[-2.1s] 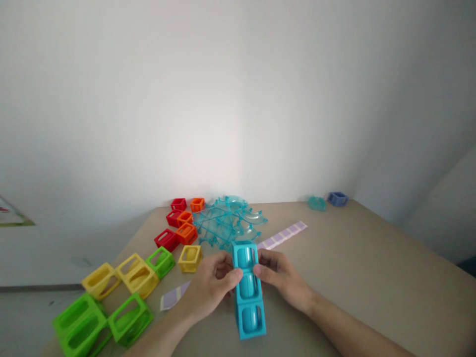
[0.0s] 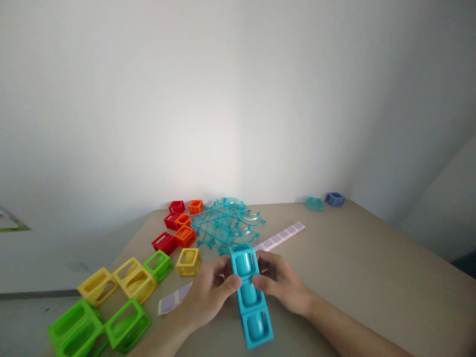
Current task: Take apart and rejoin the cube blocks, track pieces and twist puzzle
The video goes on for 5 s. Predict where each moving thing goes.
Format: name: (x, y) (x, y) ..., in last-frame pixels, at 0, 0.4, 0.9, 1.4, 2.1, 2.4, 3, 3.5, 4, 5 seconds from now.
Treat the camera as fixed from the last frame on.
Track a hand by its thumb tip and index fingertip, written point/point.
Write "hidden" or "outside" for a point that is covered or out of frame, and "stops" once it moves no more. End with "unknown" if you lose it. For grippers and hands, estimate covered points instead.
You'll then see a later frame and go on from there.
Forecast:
turquoise three-cube bar: (251, 296) (301, 220) (318, 211) (324, 231) stops
long purple and white strip: (255, 250) (234, 264) (232, 267) (234, 272) (229, 266) (228, 265) (229, 264) (231, 267) (228, 269) (227, 270)
red cube block: (164, 243) (164, 243) (164, 243) (164, 243) (164, 243) (164, 243) (164, 243) (164, 243) (169, 242) (176, 240)
yellow cube block: (98, 286) (98, 286) (98, 286) (98, 286) (98, 286) (98, 286) (98, 286) (98, 286) (97, 282) (103, 273)
green double block: (77, 331) (77, 331) (77, 331) (77, 331) (77, 331) (77, 331) (77, 331) (77, 331) (72, 324) (73, 321)
green cube block: (127, 325) (127, 325) (127, 325) (127, 325) (127, 325) (127, 325) (127, 325) (127, 325) (114, 319) (105, 326)
left hand: (240, 274)/(242, 277) (233, 269)/(234, 274) (226, 273)/(227, 270) (224, 284)/(227, 279) (220, 274)/(222, 271) (219, 274)/(221, 270) (218, 273)/(221, 269) (207, 247)/(207, 253) (182, 241)/(177, 241) (175, 240)/(180, 236)
right hand: (252, 277)/(249, 273) (302, 214)/(305, 209) (325, 216)/(324, 203) (323, 236)/(307, 219) (318, 234)/(308, 221) (316, 234)/(306, 221) (305, 234)/(290, 220) (288, 234)/(272, 232) (284, 234)/(271, 236) (279, 237)/(269, 238)

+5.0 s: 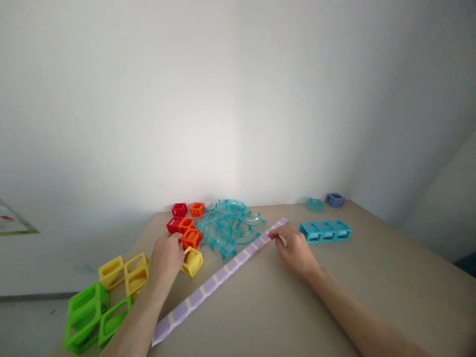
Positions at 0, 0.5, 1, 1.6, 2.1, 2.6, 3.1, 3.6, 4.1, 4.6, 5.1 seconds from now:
red cube block: (180, 241) (187, 243) (190, 245) (187, 245) hidden hidden hidden hidden hidden (186, 246) (186, 246)
orange cube block: (192, 238) (201, 241) (203, 243) (203, 244) (204, 245) (198, 245) stops
yellow double block: (136, 273) (145, 264) (142, 266) (148, 258) (153, 251) stops
yellow cube block: (112, 272) (127, 258) (146, 237) (156, 229) stops
green double block: (86, 314) (101, 294) (120, 262) (128, 248) stops
green cube block: (115, 321) (120, 310) (123, 288) (125, 272) stops
left hand: (179, 241)/(183, 238) (189, 241)/(194, 236) (183, 235)/(178, 234) (189, 235)/(175, 229) (205, 243)/(207, 240) (204, 248)/(207, 243) (204, 249)/(206, 246) (205, 249)/(206, 246) (189, 236)/(192, 235) (175, 236)/(177, 236) (184, 212)/(182, 213)
right hand: (279, 237)/(270, 239) (279, 238)/(270, 239) (279, 239)/(269, 239) (276, 238)/(268, 238) (253, 265)/(244, 241) (248, 262)/(239, 250) (249, 256)/(240, 244) (246, 245)/(240, 234) (249, 242)/(246, 227) (251, 243)/(246, 234) (253, 241)/(246, 233)

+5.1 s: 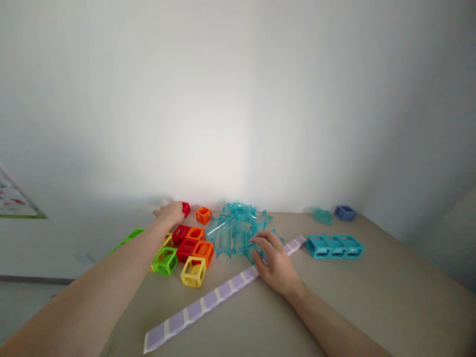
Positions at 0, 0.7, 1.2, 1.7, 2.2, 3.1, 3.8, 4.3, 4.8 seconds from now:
red cube block: (184, 209) (241, 279) stops
red cube block: (187, 249) (187, 249) (187, 249) (187, 249) (187, 249) (193, 241) (189, 241) (193, 244) (193, 244)
left hand: (188, 212)/(185, 212) (234, 262)/(239, 268) (184, 234)/(188, 235) (182, 241)/(189, 232) (178, 254)/(192, 232) (184, 244)/(186, 240) (178, 241)/(192, 233) (184, 236)/(191, 226) (182, 240)/(198, 227)
right hand: (257, 250)/(251, 242) (239, 287)/(237, 245) (243, 288)/(234, 255) (244, 288)/(235, 257) stops

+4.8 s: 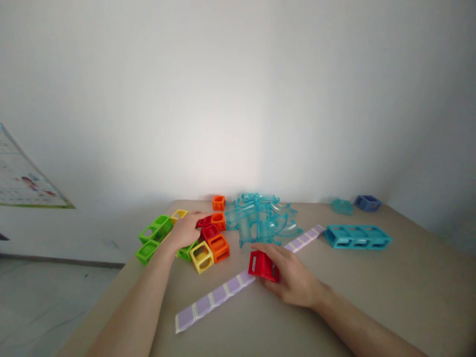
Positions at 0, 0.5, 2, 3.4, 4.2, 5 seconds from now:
red cube block: (263, 266) (263, 266) (264, 267) (258, 273) (268, 260) (275, 253)
red cube block: (204, 222) (206, 218) (196, 215) (227, 232) (232, 237) (251, 245)
orange cube block: (218, 220) (216, 216) (214, 212) (246, 226) (249, 234) (246, 233)
left hand: (198, 228)/(213, 216) (202, 222)/(212, 210) (207, 217)/(201, 207) (237, 241)/(244, 233) (244, 244)/(240, 221) (250, 256)/(254, 245)
right hand: (264, 277)/(251, 247) (262, 277)/(250, 248) (265, 279)/(251, 249) (259, 279)/(252, 266) (264, 264)/(258, 241) (269, 264)/(275, 234)

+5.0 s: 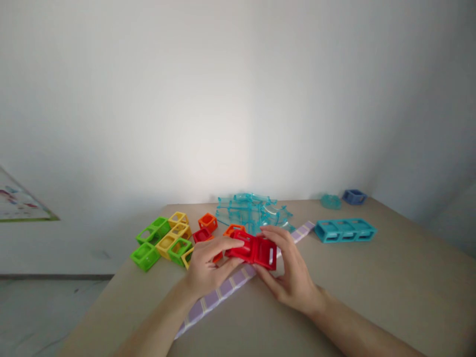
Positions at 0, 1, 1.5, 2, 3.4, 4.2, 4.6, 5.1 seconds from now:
red cube block: (264, 253) (268, 268) (269, 269) (271, 273) (269, 276) stops
red cube block: (240, 247) (245, 257) (245, 257) (247, 262) (244, 265) stops
red cube block: (202, 237) (202, 237) (202, 237) (202, 237) (202, 238) (205, 232) (200, 227) (204, 229)
orange cube block: (216, 258) (216, 258) (216, 258) (216, 258) (216, 258) (214, 251) (214, 248) (214, 245)
yellow cube block: (189, 258) (189, 258) (189, 258) (189, 258) (189, 258) (197, 264) (199, 262) (202, 261)
left hand: (240, 257)/(243, 246) (240, 267)/(239, 268) (252, 279)/(248, 270) (255, 286)/(249, 275) (208, 238)/(208, 239) (207, 239)/(212, 222) (202, 229)/(207, 216) (204, 231)/(212, 216)
right hand: (259, 264)/(263, 234) (258, 267)/(253, 248) (258, 269)/(252, 251) (255, 274)/(254, 257) stops

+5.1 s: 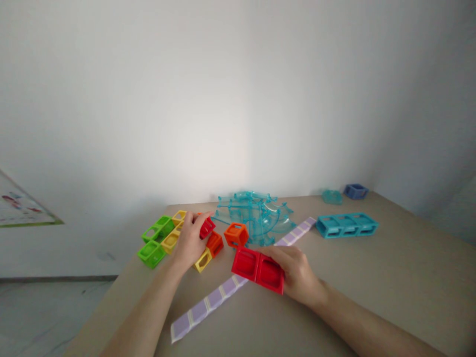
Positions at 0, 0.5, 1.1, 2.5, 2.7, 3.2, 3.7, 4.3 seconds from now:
red cube block: (270, 274) (271, 274) (270, 275) (277, 266) (276, 265) (282, 271) (286, 277) (279, 266)
red cube block: (245, 263) (246, 263) (245, 264) (253, 253) (253, 251) (257, 262) (259, 268) (255, 256)
red cube block: (206, 228) (206, 224) (190, 222) (231, 242) (231, 240) (233, 255) (234, 258) (226, 249)
orange cube block: (215, 244) (215, 240) (210, 235) stops
yellow cube block: (203, 260) (205, 257) (199, 251) (199, 251) (199, 251) (199, 251) (199, 251) hidden
left hand: (206, 230)/(213, 215) (206, 226)/(208, 207) (196, 217)/(192, 211) (235, 261)/(238, 244) (235, 258)/(232, 226) (245, 276)/(253, 264) (247, 283)/(255, 280) (239, 268)/(252, 262)
right hand: (258, 268)/(254, 255) (258, 268)/(254, 256) (258, 269)/(254, 257) (263, 261)/(260, 246) (264, 259)/(260, 245) (262, 272)/(254, 251) (263, 279)/(256, 252) (265, 260)/(261, 242)

